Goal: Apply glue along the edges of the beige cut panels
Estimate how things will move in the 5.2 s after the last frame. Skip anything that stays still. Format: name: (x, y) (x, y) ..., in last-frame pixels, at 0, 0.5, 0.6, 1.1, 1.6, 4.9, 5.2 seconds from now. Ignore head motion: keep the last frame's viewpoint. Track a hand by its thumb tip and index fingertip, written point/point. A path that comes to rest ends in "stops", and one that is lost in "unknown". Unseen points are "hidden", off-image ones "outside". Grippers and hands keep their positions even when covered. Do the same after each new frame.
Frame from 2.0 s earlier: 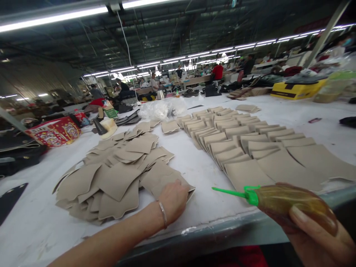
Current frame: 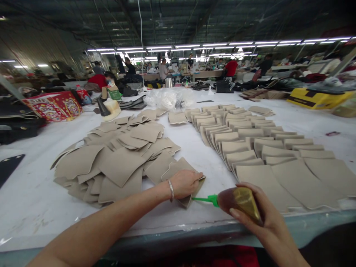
glue bottle with green nozzle: (239, 203) (242, 206) (236, 214) (240, 210) (237, 214) hidden hidden
beige cut panel: (184, 179) (184, 179) (184, 179) (184, 179) (183, 179) (181, 127) (181, 127)
beige cut panel: (159, 167) (159, 167) (159, 167) (159, 167) (159, 167) (162, 170) (167, 176)
left hand: (197, 180)/(203, 180) (197, 180)/(202, 178) (197, 181)/(202, 178) (198, 181)/(203, 177) (199, 181)/(203, 177) (180, 188)/(180, 176) (183, 184)/(187, 186)
right hand: (235, 199)/(241, 184) (233, 208)/(240, 192) (232, 211)/(238, 194) (233, 211)/(239, 195) (233, 215)/(238, 197) unknown

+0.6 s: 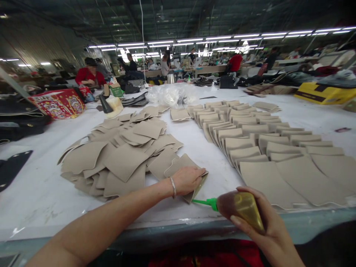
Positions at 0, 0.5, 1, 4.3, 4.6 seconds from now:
beige cut panel: (186, 175) (187, 175) (186, 175) (183, 123) (183, 123)
beige cut panel: (161, 164) (161, 164) (161, 164) (165, 166) (170, 171)
left hand: (200, 176)/(205, 173) (201, 177)/(206, 173) (201, 177)/(205, 173) (183, 183)/(182, 171) (186, 179)/(190, 181)

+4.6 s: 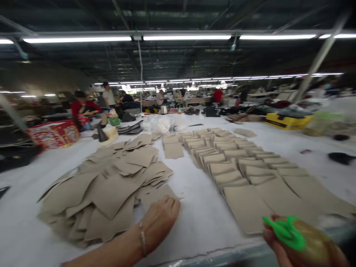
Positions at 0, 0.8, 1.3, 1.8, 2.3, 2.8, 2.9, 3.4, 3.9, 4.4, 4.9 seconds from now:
glue bottle with green nozzle: hidden hidden (278, 232) (247, 219) (223, 208) (223, 209) (223, 212) (223, 213) (218, 228) (220, 227) (228, 217)
beige cut panel: (159, 202) (179, 211) (178, 206) (174, 202) (172, 200) (172, 201) (172, 201) stops
left hand: (174, 210)/(179, 212) (194, 220)/(191, 205) (197, 222)/(191, 203) (184, 204)/(185, 207) (186, 204)/(189, 204) (187, 205)/(190, 204) (187, 205)/(191, 205) (186, 205)/(194, 203) stops

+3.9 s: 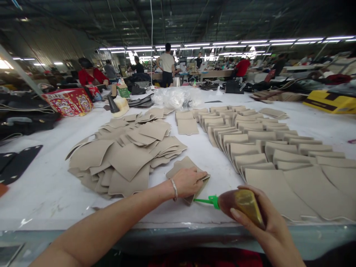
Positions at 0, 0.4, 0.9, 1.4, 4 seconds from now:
glue bottle with green nozzle: (240, 205) (242, 205) (253, 197) (249, 200) hidden
beige cut panel: (187, 177) (187, 176) (187, 176) (187, 176) (188, 124)
left hand: (201, 180)/(207, 175) (201, 180)/(206, 175) (201, 180)/(207, 177) (201, 179)/(207, 177) (189, 127)/(190, 125)
right hand: (236, 200)/(243, 187) (237, 203)/(243, 190) (244, 196)/(255, 183) (242, 198)/(250, 185) unknown

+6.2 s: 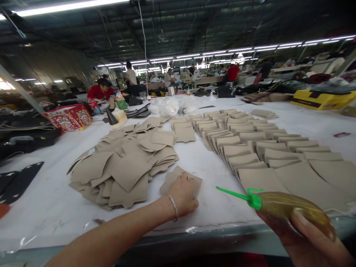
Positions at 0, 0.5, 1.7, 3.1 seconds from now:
glue bottle with green nozzle: hidden (261, 203) (238, 188) (234, 206)
left hand: (193, 200)/(192, 187) (189, 188)/(190, 190) (192, 189)/(198, 183) (192, 190)/(197, 180)

